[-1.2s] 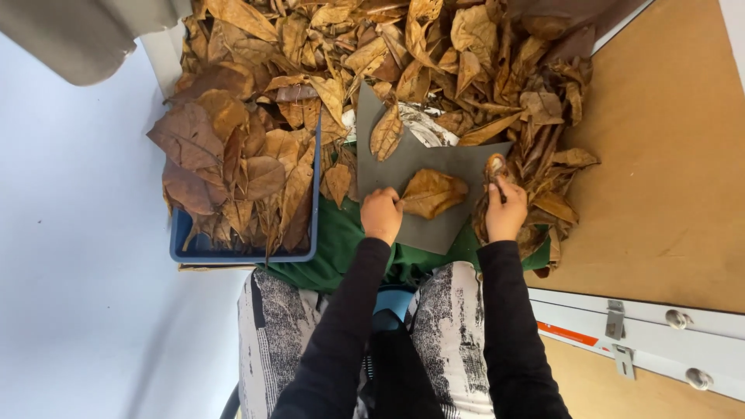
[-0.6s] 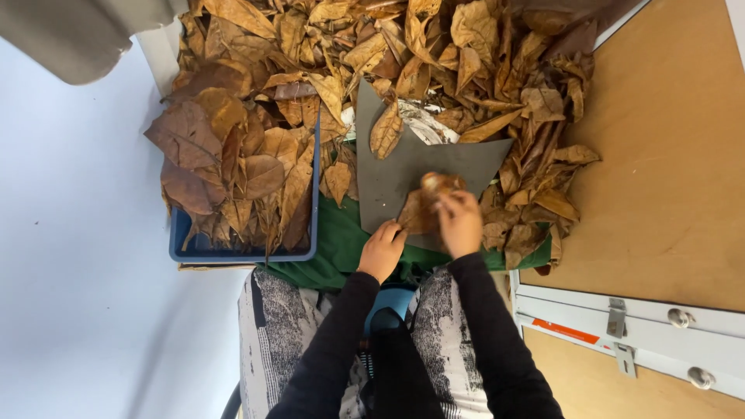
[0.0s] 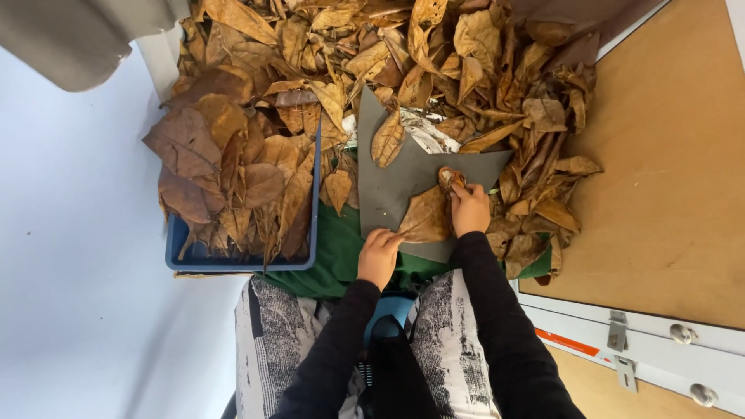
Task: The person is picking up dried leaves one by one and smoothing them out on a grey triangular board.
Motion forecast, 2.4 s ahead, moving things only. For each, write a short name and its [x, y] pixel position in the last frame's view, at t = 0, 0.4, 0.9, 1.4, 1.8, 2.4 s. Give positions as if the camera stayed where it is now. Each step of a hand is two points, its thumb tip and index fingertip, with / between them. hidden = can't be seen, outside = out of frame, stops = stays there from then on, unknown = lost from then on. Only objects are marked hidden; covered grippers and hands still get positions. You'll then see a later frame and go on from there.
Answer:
broad golden-brown dried leaf: [428, 215] [437, 192] [429, 200] [434, 189] [428, 201] [423, 199]
small brown-stained wiping wad: [451, 180] [399, 190] [457, 175] [391, 193] [458, 174] [426, 182]
left hand: [401, 238]/[400, 232] [400, 221]/[402, 217] [399, 225]/[400, 224] stops
right hand: [453, 195]/[454, 186] [411, 205]/[407, 196] [458, 191]/[458, 182] [404, 207]/[397, 199] [457, 188]/[459, 180] [435, 195]/[433, 187]

